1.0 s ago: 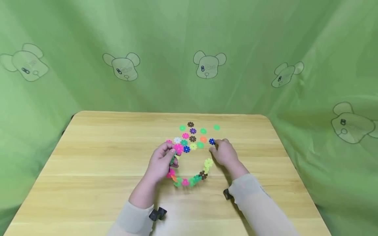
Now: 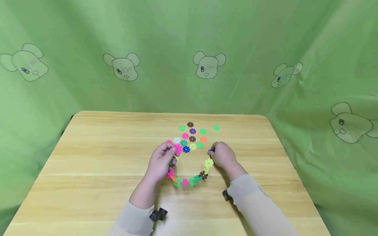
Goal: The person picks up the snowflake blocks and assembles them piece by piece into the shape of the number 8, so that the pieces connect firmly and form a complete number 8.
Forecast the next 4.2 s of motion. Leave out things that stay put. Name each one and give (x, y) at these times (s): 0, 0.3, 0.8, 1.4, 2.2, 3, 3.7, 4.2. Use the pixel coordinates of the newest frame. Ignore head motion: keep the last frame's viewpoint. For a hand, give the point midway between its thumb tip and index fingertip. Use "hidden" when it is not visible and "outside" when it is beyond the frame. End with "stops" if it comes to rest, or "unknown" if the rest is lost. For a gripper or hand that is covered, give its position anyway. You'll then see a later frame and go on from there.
blue snowflake block: (211, 150) (212, 151) (213, 153) (193, 147) (181, 150) (180, 146) (185, 151) (185, 152)
light green snowflake block: (200, 145) (200, 145) (200, 145) (200, 145) (200, 145) (198, 146) (197, 147) (192, 152)
left hand: (186, 149) (187, 149) (187, 150) (189, 151) (188, 150) (190, 148) (194, 154) (195, 155)
right hand: (219, 152) (220, 153) (222, 153) (204, 147) (215, 138) (211, 149) (209, 144) (202, 150)

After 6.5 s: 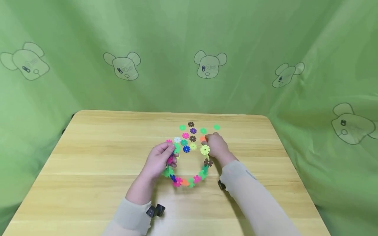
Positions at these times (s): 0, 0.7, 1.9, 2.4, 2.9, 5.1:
light green snowflake block: (177, 148) (179, 149) (174, 151) (172, 150) (172, 152) (170, 161)
orange snowflake block: (203, 139) (191, 145) (184, 149) (180, 148) (182, 151) (174, 156)
yellow snowflake block: (193, 146) (193, 146) (193, 146) (193, 145) hidden (178, 151)
left hand: (185, 148) (188, 148) (192, 148) (192, 149) (192, 151) (185, 150)
right hand: (213, 139) (203, 144) (204, 141) (204, 145) unknown

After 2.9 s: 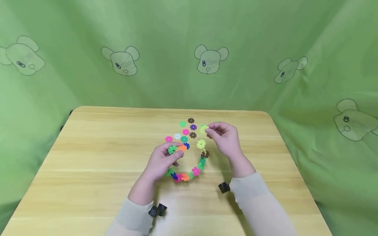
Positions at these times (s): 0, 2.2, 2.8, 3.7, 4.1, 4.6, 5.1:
light green snowflake block: (172, 149) (171, 159) hidden hidden hidden hidden hidden
orange snowflake block: (182, 148) (174, 153) hidden hidden hidden hidden hidden
light green snowflake block: (204, 127) (204, 127) (206, 136) (187, 150) (186, 151) (185, 151) (186, 147)
left hand: (193, 149) (185, 148) (184, 148) (187, 149) (188, 150) (189, 151) (188, 147)

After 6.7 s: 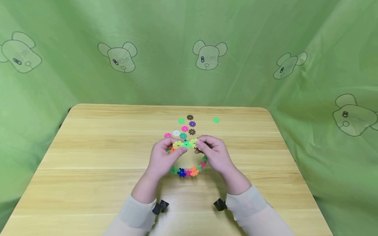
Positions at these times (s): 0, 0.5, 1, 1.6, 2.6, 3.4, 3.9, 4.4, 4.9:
multicolored snowflake block assembly: (186, 160) (187, 156) (192, 147) (191, 137) (174, 128) (178, 127) (180, 129) (182, 132) (166, 136)
blue snowflake block: hidden hidden hidden (173, 130) (154, 126) (159, 125) (161, 127) (164, 134) (149, 151)
light green snowflake block: hidden hidden hidden (174, 122) (154, 118) (159, 118) (160, 120) (164, 130) (145, 146)
orange snowflake block: (173, 150) hidden hidden (181, 120) (159, 112) (164, 112) (165, 114) (167, 124) (144, 139)
yellow snowflake block: (178, 146) (171, 137) (180, 128) (187, 115) (164, 108) (169, 108) (169, 110) (170, 118) (145, 132)
light green snowflake block: (187, 144) (180, 136) (187, 127) (195, 117) (171, 107) (176, 107) (176, 109) (176, 116) (148, 126)
blue snowflake block: (185, 142) (185, 142) (185, 142) (185, 142) (187, 149) (191, 151) (189, 152) (195, 150) (187, 151)
left hand: (194, 145) (187, 137) (182, 136) (196, 156) (182, 147) (189, 147) (190, 148) (185, 143) (192, 152)
right hand: (205, 143) (209, 136) (215, 139) (215, 134) (198, 149) (202, 152) (201, 152) (207, 150) (205, 137)

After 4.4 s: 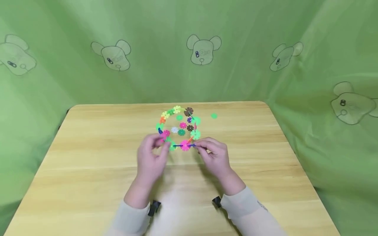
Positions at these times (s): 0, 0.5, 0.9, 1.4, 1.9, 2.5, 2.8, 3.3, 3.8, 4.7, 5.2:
multicolored snowflake block assembly: (178, 128) (162, 133) (161, 134) (164, 133) (163, 133) (152, 129) (153, 132) (153, 136) (157, 139) (157, 142) (178, 154)
blue snowflake block: (160, 131) (146, 148) (145, 149) (148, 148) (148, 149) (138, 145) (138, 148) (140, 153) (145, 158) (146, 161) hidden
light green snowflake block: (160, 127) (142, 143) (140, 144) (144, 143) (143, 144) (132, 141) (134, 144) (137, 150) (142, 155) (144, 159) hidden
orange snowflake block: (162, 121) (141, 137) (139, 137) (142, 136) (142, 137) (129, 135) (131, 138) (133, 144) (138, 149) (141, 153) (170, 167)
yellow snowflake block: (165, 115) (141, 129) (138, 130) (142, 129) (141, 130) (126, 128) (128, 131) (131, 137) (136, 142) (138, 146) hidden
light green snowflake block: (171, 112) (144, 124) (142, 125) (145, 124) (145, 125) (129, 122) (130, 125) (133, 131) (137, 135) (139, 140) hidden
blue snowflake block: (192, 146) (184, 147) (184, 148) (188, 146) (187, 147) (175, 137) (177, 139) (177, 140) (179, 142) (179, 144) (185, 146)
brown snowflake block: (190, 128) (190, 128) (190, 128) (197, 140) (193, 143) (182, 133) (183, 136) (181, 135) (184, 136) stops
yellow snowflake block: (174, 146) (174, 146) (174, 146) (174, 146) (174, 146) (174, 146) (177, 145) (183, 142) (194, 136) (190, 138) (190, 136)
left hand: (182, 139) (190, 148) (189, 148) (193, 147) (192, 147) (182, 139) (180, 140) (182, 137) (189, 136) (191, 138) (183, 131)
right hand: (204, 146) (202, 133) (199, 129) (208, 138) (206, 141) (197, 136) (182, 143) (196, 141) (206, 137) (202, 138) (203, 134)

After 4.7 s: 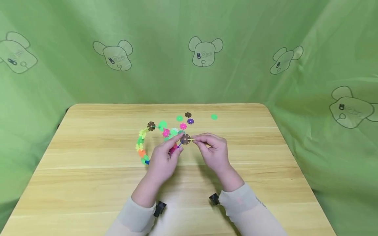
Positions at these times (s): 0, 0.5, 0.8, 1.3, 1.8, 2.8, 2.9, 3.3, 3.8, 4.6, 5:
multicolored snowflake block assembly: (158, 143) (180, 155) (180, 154) (179, 163) (178, 163) (174, 163) (174, 163) (173, 164) (176, 172) (177, 167) (178, 166)
orange snowflake block: (142, 153) (171, 168) (175, 172) (181, 180) (178, 180) (164, 178) (163, 178) (164, 183) (166, 188) (184, 184) (180, 181)
blue snowflake block: (180, 145) (186, 147) (182, 146) (175, 144) (174, 145) (179, 153) (179, 153) hidden hidden (174, 153) (177, 154)
brown snowflake block: (185, 139) (187, 139) (183, 141) (175, 136) (174, 138) (180, 146) (180, 146) (180, 148) (176, 148) (170, 148) (174, 148)
yellow snowflake block: (191, 140) (192, 138) (187, 137) (177, 129) (175, 131) (185, 140) (185, 140) (186, 142) (183, 149) (170, 140) (175, 141)
pink snowflake block: (166, 134) hidden hidden hidden hidden (193, 134) (193, 135) (192, 138) (186, 141) (171, 132) (177, 133)
teal snowflake block: hidden (183, 133) (183, 133) (183, 133) (183, 133) (183, 133) (183, 133) (183, 133) (183, 133) (189, 141) (192, 141)
left hand: (192, 139) (185, 132) (192, 136) (182, 135) (181, 135) (190, 140) (190, 140) (191, 142) (193, 139) (178, 133) (184, 134)
right hand: (203, 139) (204, 136) (199, 133) (179, 151) (180, 154) (205, 132) (205, 132) (203, 135) (197, 134) (198, 142) (200, 140)

